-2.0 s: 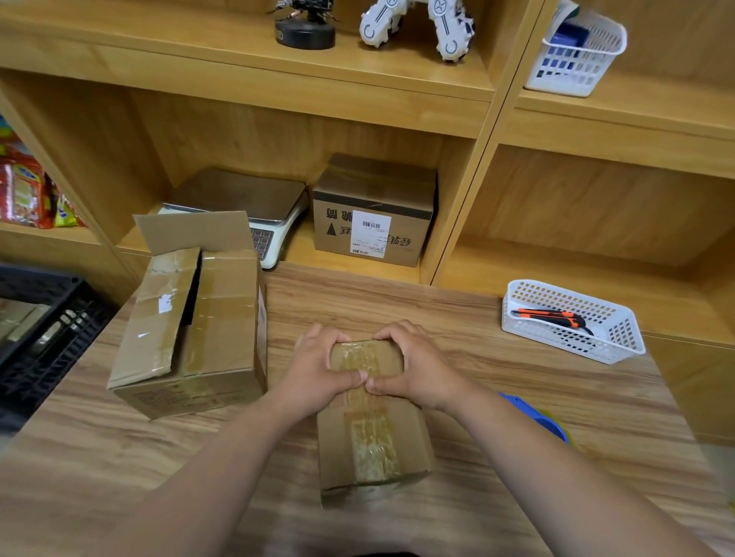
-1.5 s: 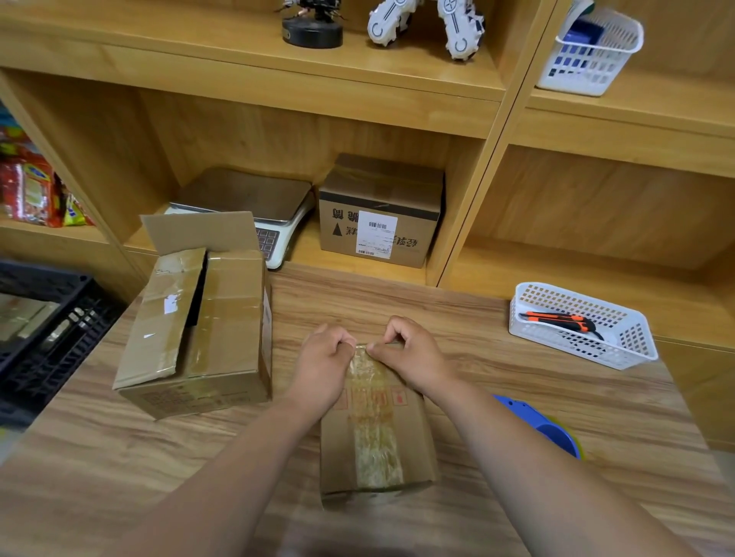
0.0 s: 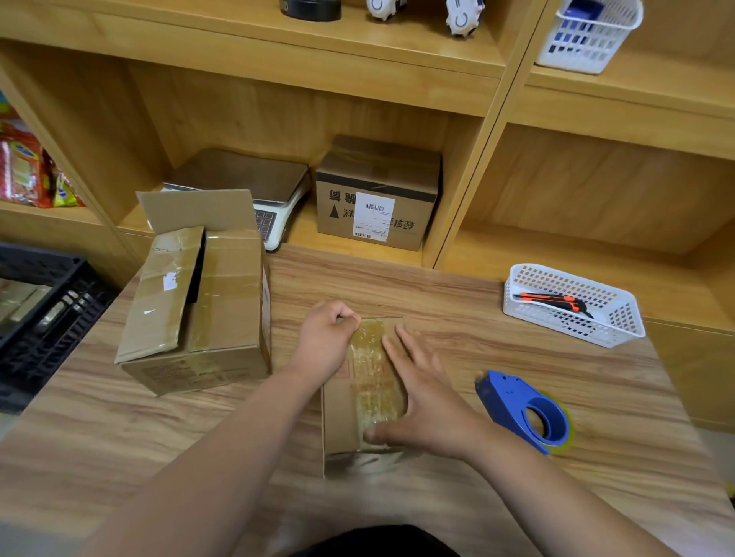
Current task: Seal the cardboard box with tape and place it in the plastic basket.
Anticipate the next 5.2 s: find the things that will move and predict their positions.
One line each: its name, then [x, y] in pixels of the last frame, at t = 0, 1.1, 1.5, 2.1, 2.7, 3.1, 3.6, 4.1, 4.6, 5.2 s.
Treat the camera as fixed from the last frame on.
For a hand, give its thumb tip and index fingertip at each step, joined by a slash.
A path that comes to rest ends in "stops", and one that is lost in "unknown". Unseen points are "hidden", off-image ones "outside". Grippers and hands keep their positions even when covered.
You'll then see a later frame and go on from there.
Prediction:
small taped cardboard box with shipping label: [370, 399] [373, 417] [382, 400] [388, 402] [377, 396] [385, 394] [384, 395] stops
left hand: [355, 316]/[359, 326] [330, 316]/[335, 319] [305, 384]/[317, 392] [344, 364]/[314, 336] [344, 359]/[329, 354] [328, 356]/[323, 352] [347, 351]/[335, 345] [338, 351]/[325, 337] [333, 351]/[311, 333] [373, 378]/[322, 358]
right hand: [361, 436]/[383, 329] [362, 476]/[350, 388] [392, 394]/[392, 337] [459, 363]/[448, 394] [409, 358]/[434, 320] [361, 357]/[399, 319] [362, 350]/[381, 323] [385, 352]/[398, 317] [425, 352]/[445, 353] [371, 375]/[444, 329]

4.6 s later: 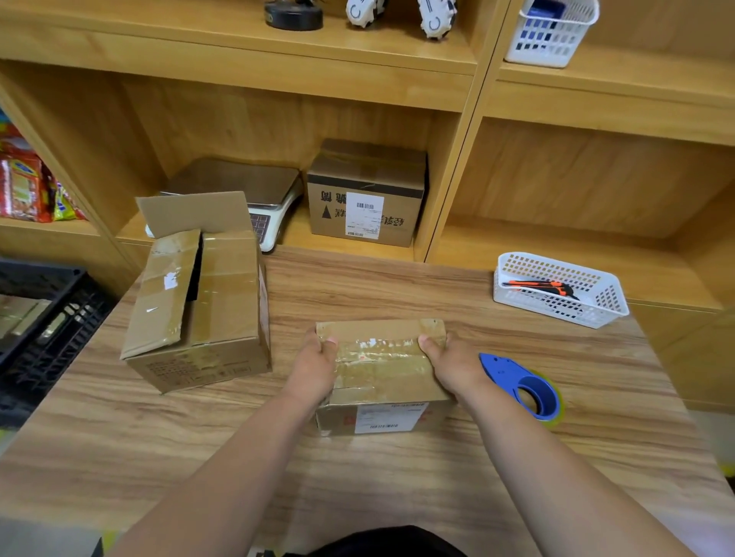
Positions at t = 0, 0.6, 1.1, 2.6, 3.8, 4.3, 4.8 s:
small taped cardboard box with shipping label: [382, 377] [378, 377] [382, 376] [383, 365] [416, 367] [409, 364] [403, 363]
left hand: [331, 334]/[310, 320] [369, 356]/[321, 343] [340, 351]/[317, 357] [435, 391]/[403, 311] [397, 322]/[395, 290] [384, 320]/[353, 285] [371, 312]/[353, 292]
right hand: [418, 333]/[438, 336] [367, 353]/[435, 310] [427, 347]/[443, 360] [449, 343]/[458, 332] [453, 326]/[456, 310] [433, 305]/[457, 310] [401, 301]/[424, 309]

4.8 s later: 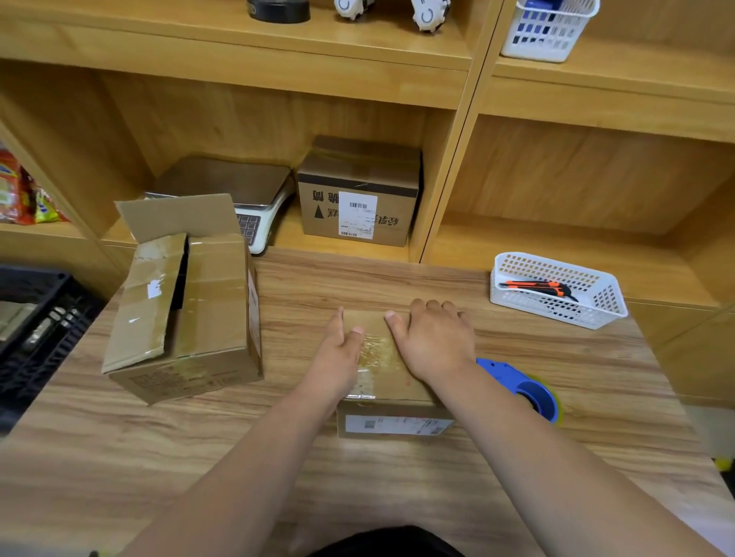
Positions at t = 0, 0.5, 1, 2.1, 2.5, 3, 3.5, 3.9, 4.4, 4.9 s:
small taped cardboard box with shipping label: [393, 374] [396, 375] [398, 376] [399, 375] [379, 365] [417, 368] [393, 366] [388, 359] stops
left hand: [358, 323]/[340, 301] [353, 323]/[340, 302] [353, 325]/[339, 305] [371, 357]/[351, 310] [406, 344]/[374, 285] [405, 373]/[393, 325] [368, 341]/[322, 300] [364, 338]/[316, 302] [346, 331]/[314, 302] [351, 332]/[331, 296]
right hand: [390, 311]/[414, 317] [367, 309]/[396, 313] [365, 314]/[381, 302] [414, 375]/[458, 317] [436, 351]/[451, 326] [460, 326]/[448, 332] [440, 337]/[436, 328] [411, 316]/[437, 283] [360, 309]/[391, 294] [376, 356]/[375, 314]

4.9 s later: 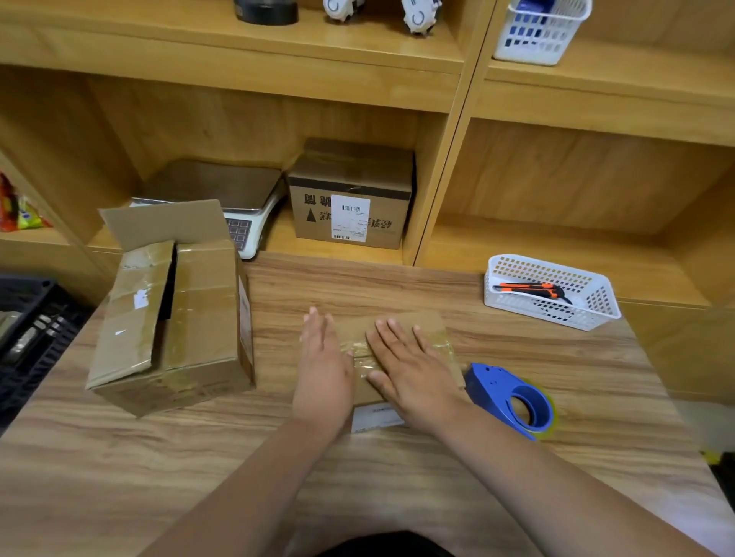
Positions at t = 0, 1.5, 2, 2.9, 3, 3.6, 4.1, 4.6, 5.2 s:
small taped cardboard box with shipping label: [388, 368] [378, 370] [384, 369] [369, 382] [370, 369] [356, 403] [206, 528] outside outside
left hand: [346, 343]/[325, 306] [356, 404]/[339, 363] [354, 408]/[335, 365] [325, 342]/[304, 323] [328, 368]/[314, 353] [312, 454]/[311, 431] outside outside outside
right hand: [372, 370]/[370, 324] [393, 368]/[393, 353] [421, 387]/[441, 328] [418, 333]/[433, 322] [417, 359]/[420, 348] [413, 405]/[409, 394] [258, 504]/[272, 486] outside outside

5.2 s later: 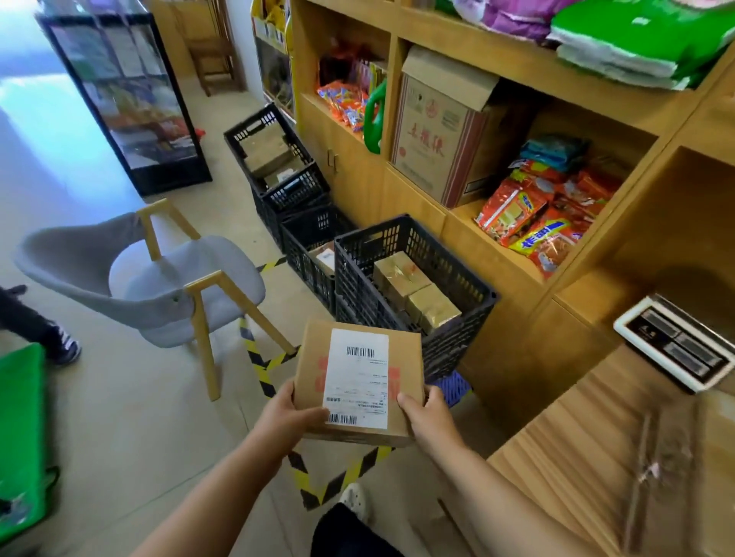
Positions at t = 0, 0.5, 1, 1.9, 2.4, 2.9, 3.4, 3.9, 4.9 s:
small taped cardboard box with shipping label: [359, 381] [368, 290] [394, 251] [404, 271] [404, 272] [403, 260] stops
left hand: [330, 413]/[316, 384] [338, 272]/[334, 254] [367, 203]/[371, 207] [384, 235]/[387, 233] [385, 237]/[391, 227] [380, 224]/[392, 225] [388, 226]/[397, 233] [410, 250]/[419, 257] [440, 239]/[447, 244]
right hand: [398, 390]/[412, 389] [393, 282]/[400, 286] [404, 234]/[410, 240] [403, 253]/[410, 256] [401, 260]/[413, 256] [408, 259]/[412, 262] [409, 262]/[409, 267] [422, 279]/[422, 276] [453, 254]/[452, 251]

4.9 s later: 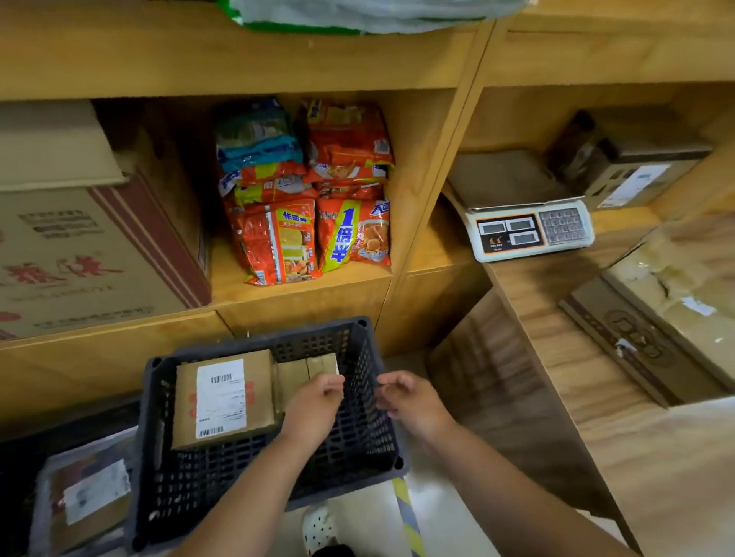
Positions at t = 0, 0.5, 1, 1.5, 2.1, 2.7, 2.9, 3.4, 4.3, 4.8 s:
cardboard box with loose flaps and snack packets: [664, 322] [664, 322] [664, 322] [651, 313] [694, 303] outside outside outside outside outside
left hand: [337, 386]/[346, 377] [514, 374]/[525, 368] outside outside/[720, 336] outside outside outside outside outside outside
right hand: [382, 387]/[376, 384] [558, 397]/[552, 388] outside outside outside outside outside outside outside outside

